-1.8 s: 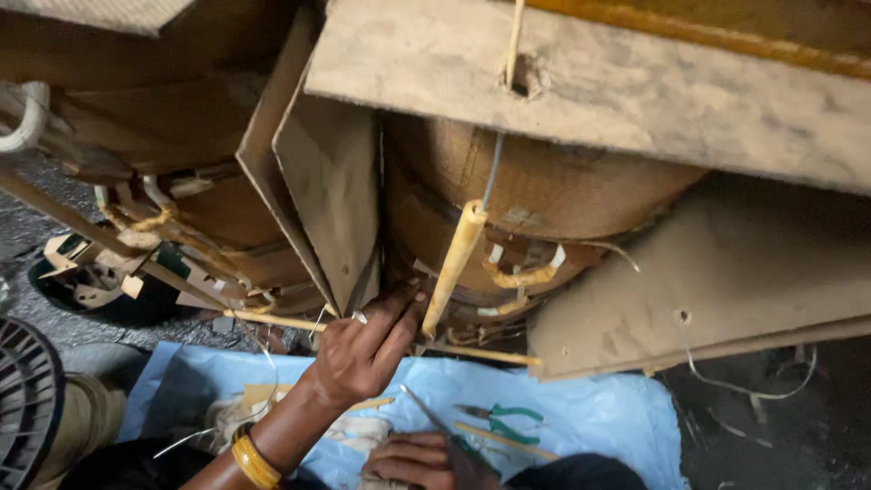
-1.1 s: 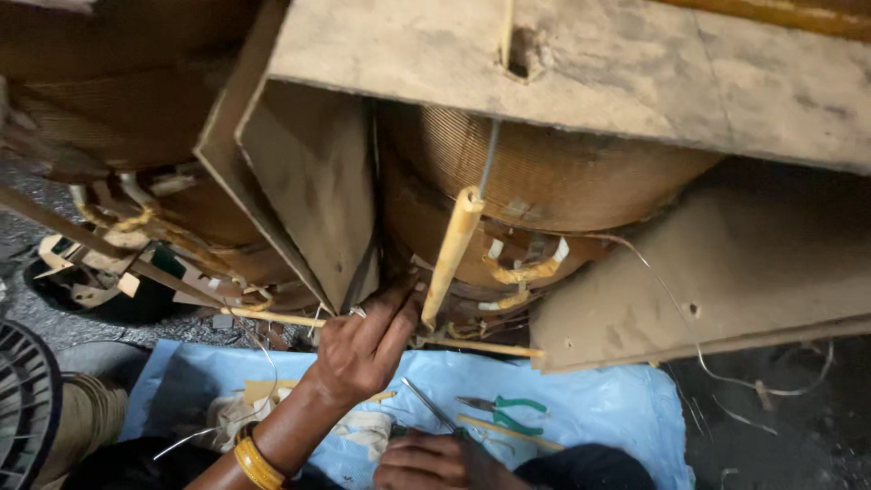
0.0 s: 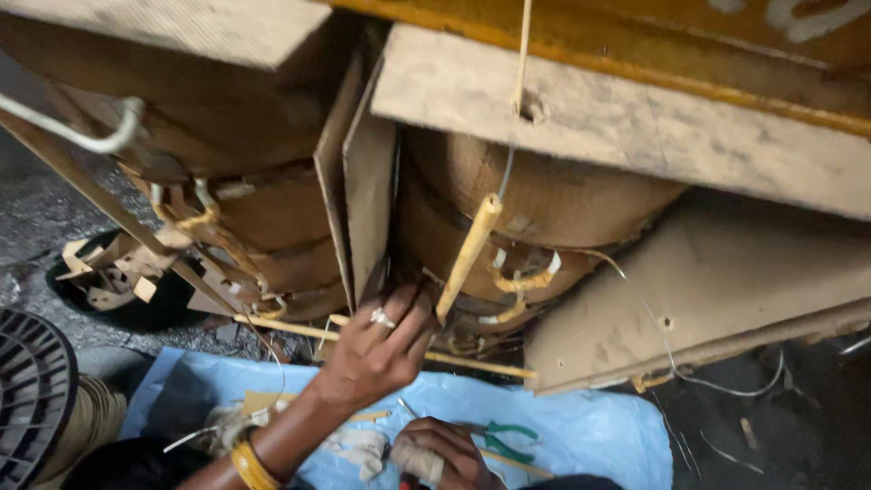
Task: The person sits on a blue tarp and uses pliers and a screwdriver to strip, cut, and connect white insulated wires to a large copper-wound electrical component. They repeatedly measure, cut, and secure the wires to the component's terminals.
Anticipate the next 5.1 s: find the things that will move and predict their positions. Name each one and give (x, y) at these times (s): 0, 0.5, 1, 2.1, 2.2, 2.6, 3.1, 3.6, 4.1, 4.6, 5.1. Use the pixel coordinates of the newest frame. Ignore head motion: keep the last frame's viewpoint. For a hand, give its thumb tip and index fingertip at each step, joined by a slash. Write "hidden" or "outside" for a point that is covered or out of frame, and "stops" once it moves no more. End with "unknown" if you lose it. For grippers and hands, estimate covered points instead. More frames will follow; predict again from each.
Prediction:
red-handled pliers: (408, 480) (456, 380) hidden (449, 360) (429, 424) (448, 434) outside stops
bent yellow-sleeved lead: (445, 302) (458, 288) (452, 280) (441, 296) (441, 304) (437, 314) (430, 339) (435, 332) (428, 332) (401, 386) (380, 394)
left hand: (416, 335)/(427, 308) (413, 305)/(424, 294) (416, 296)/(425, 289) (414, 312)/(426, 293) (413, 304)/(422, 293) (412, 313)/(429, 289) (329, 325)/(326, 304) (346, 313)/(351, 303) (340, 309)/(348, 299) stops
right hand: (401, 464)/(401, 447) (416, 380)/(422, 390) (409, 417)/(407, 417) (415, 370)/(414, 379) (419, 412)/(411, 403) (423, 424)/(424, 413) (444, 357)/(454, 343) (437, 329)/(436, 332) (451, 340)/(456, 323) (522, 206)/(518, 175) (512, 204)/(508, 185)

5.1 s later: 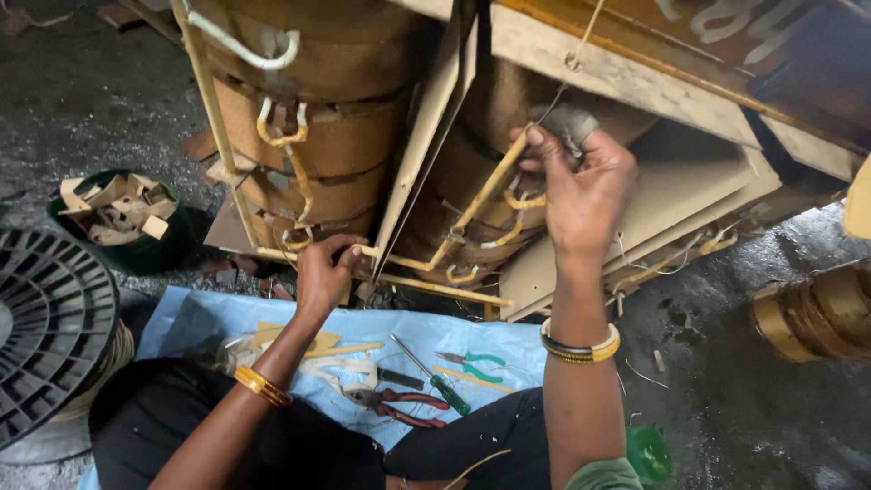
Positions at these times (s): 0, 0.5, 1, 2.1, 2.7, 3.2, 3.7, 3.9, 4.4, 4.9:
long white insulating sleeve: hidden hidden hidden (271, 428) (306, 293) (265, 435) (278, 403) (273, 420) (260, 456) (303, 429)
flat metal knife blade: (400, 378) (400, 378) (400, 378) (400, 378) (400, 378) (400, 356) (400, 336) (407, 322) stops
thin bare lead wire: (306, 271) (306, 271) (306, 271) (306, 271) (299, 255) (335, 234) (316, 270) (322, 279) (303, 290) (303, 290)
bent yellow-sleeved lead: (441, 253) (446, 247) (448, 249) (445, 226) stops
left hand: (358, 246)/(364, 239) (354, 247)/(355, 235) (357, 248)/(366, 251) (313, 328)/(305, 301) (310, 282)/(305, 255) (361, 259)/(335, 235) (326, 297)/(323, 271) (330, 329)/(334, 308) (425, 461)/(425, 446) (279, 364)/(283, 355)
right hand: (534, 126)/(531, 116) (547, 226)/(550, 207) (440, 261)/(441, 255) (441, 338)/(438, 331) (469, 327)/(462, 317) (410, 368)/(403, 352) (427, 350)/(424, 340) (434, 339)/(432, 327) (492, 358)/(490, 346) (420, 348)/(418, 338)

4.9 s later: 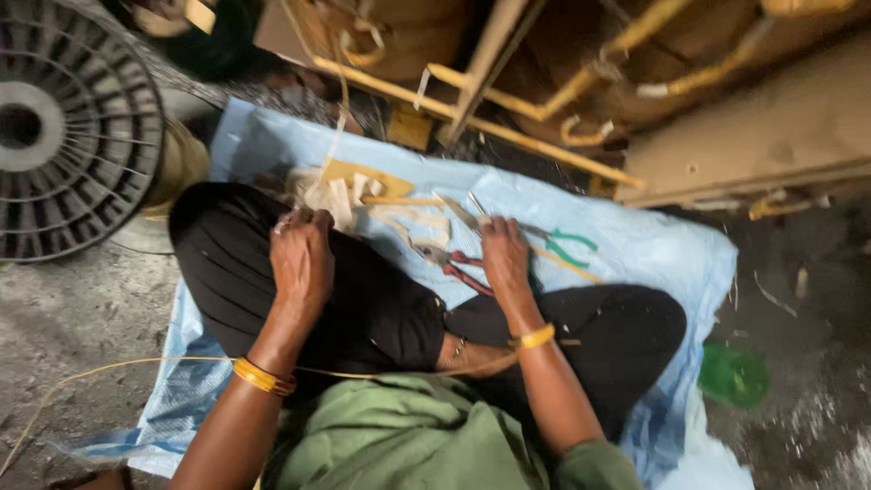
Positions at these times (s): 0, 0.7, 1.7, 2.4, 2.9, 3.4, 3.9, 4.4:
green-handled wire cutters: hidden hidden (615, 397) (509, 343) (483, 336) (462, 336) (457, 337) (465, 342)
long white insulating sleeve: (340, 307) (409, 287) (401, 302) (453, 334) (426, 341) (415, 344) stops
left hand: (323, 229)/(328, 219) (420, 273)/(442, 260) (437, 258)/(443, 245) (484, 312)/(512, 289) (458, 328)/(490, 304) (447, 334)/(476, 305) (442, 340)/(465, 313) (442, 341)/(469, 308)
right hand: (487, 233)/(487, 222) (572, 255)/(578, 226) (581, 396)/(590, 397) (495, 347)/(492, 321) (487, 340)/(487, 322) (478, 338)/(480, 313) (471, 344)/(469, 326) (470, 343)/(472, 321)

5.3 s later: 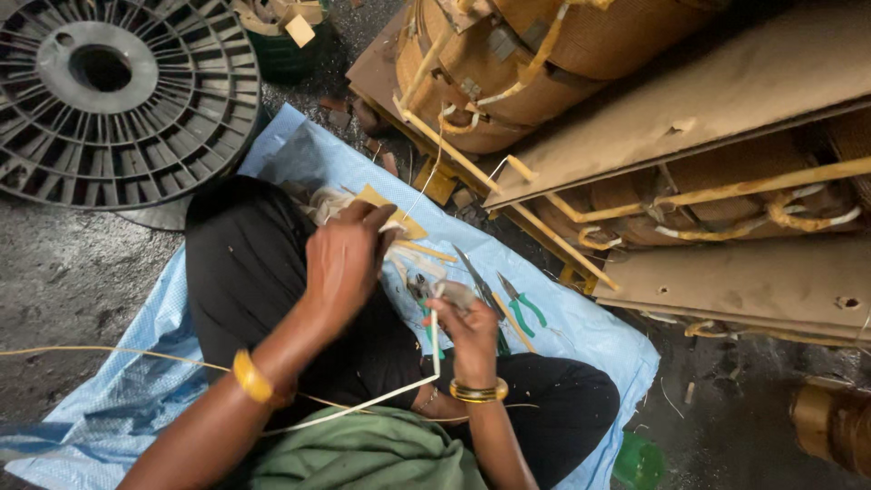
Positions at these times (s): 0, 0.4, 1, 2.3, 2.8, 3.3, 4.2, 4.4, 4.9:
long white insulating sleeve: (374, 400) (358, 395) (362, 391) (361, 383) (361, 383) (361, 383) (361, 383) (388, 398) (366, 381)
short white sleeve piece: (435, 340) (415, 336) (418, 344) (422, 248) (413, 233) (417, 240) (423, 367) (444, 381) (407, 333)
thin bare lead wire: (427, 181) (424, 194) (426, 195) (446, 151) (436, 152) (433, 162) (423, 192) (423, 192) (419, 201)
left hand: (393, 240)/(392, 225) (418, 230)/(422, 236) (419, 228)/(424, 231) (449, 154)/(453, 164) (432, 167)/(444, 184) (430, 183)/(437, 192) (386, 298)/(386, 295) (393, 376)/(397, 372) (409, 263)/(416, 267)
right hand: (436, 303)/(436, 292) (412, 305)/(412, 293) (409, 316)/(405, 304) (430, 219)/(440, 204) (427, 201)/(443, 205) (422, 209)/(438, 197) (411, 342)/(419, 323) (437, 345)/(444, 329) (404, 311)/(403, 304)

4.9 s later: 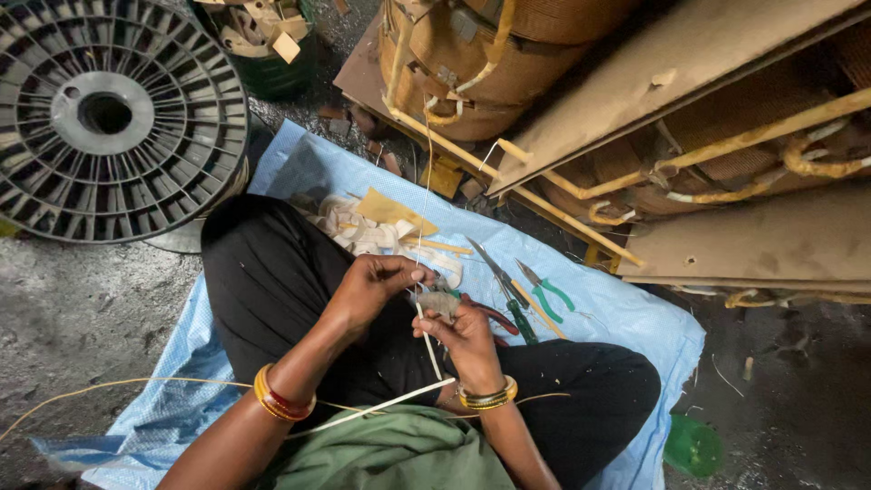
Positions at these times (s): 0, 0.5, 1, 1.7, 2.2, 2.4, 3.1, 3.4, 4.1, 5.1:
short white sleeve piece: (429, 344) (426, 343) (428, 316) (426, 235) (428, 231) (426, 231) (429, 206) (426, 195) (430, 170) (445, 155)
thin bare lead wire: (425, 211) (428, 208) (432, 207) (433, 163) (437, 160) (436, 156) (439, 155) (424, 247) (426, 246) (460, 185)
left hand: (420, 274)/(429, 277) (417, 273)/(427, 279) (422, 266)/(430, 259) (435, 172)/(437, 176) (432, 170)/(442, 173) (436, 172)/(438, 175) (441, 154)/(443, 153) (432, 145)/(443, 145) (429, 132)/(441, 136) (431, 130)/(422, 125)
right hand: (423, 323)/(422, 315) (419, 321)/(417, 309) (424, 289)/(426, 279) (429, 205)/(439, 192) (430, 194)/(441, 177) (429, 190)/(439, 175) (416, 210)/(425, 199) (420, 224)/(420, 218) (420, 221)/(416, 218) (456, 183)/(454, 191)

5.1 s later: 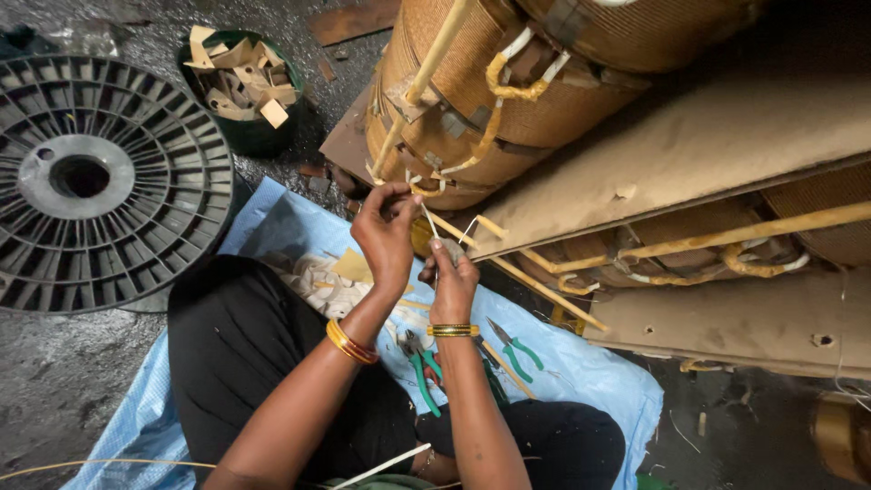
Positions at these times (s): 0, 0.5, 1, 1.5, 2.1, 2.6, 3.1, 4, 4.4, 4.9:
short white sleeve piece: (427, 218) (430, 213) (442, 213) (441, 204) (441, 206) (441, 212) (435, 209) (452, 222) (433, 214) (440, 217)
thin bare lead wire: (438, 242) (444, 271) (455, 266) (470, 241) (458, 236) (453, 268) (450, 243) (440, 252) (435, 256) hidden
bent yellow-sleeved lead: (585, 263) (585, 263) (585, 263) (585, 263) (585, 263) (570, 274) (567, 279) (577, 287) (567, 282) (575, 285)
left hand: (416, 196)/(408, 192) (407, 190)/(401, 193) (449, 222)/(450, 232) (450, 208)/(455, 216) (455, 229)/(454, 219) (462, 224)/(461, 223) (448, 216)/(444, 218) (448, 242)/(451, 231) (452, 223)/(453, 231) (448, 240)/(448, 234)
right hand: (436, 242)/(433, 249) (446, 241)/(441, 247) (457, 243)/(452, 247) (477, 266)/(475, 284) (464, 241)/(460, 250) (521, 282)/(522, 279) (525, 271)/(528, 273) (522, 270)/(514, 273) (521, 273)/(512, 270) (515, 272)/(508, 271)

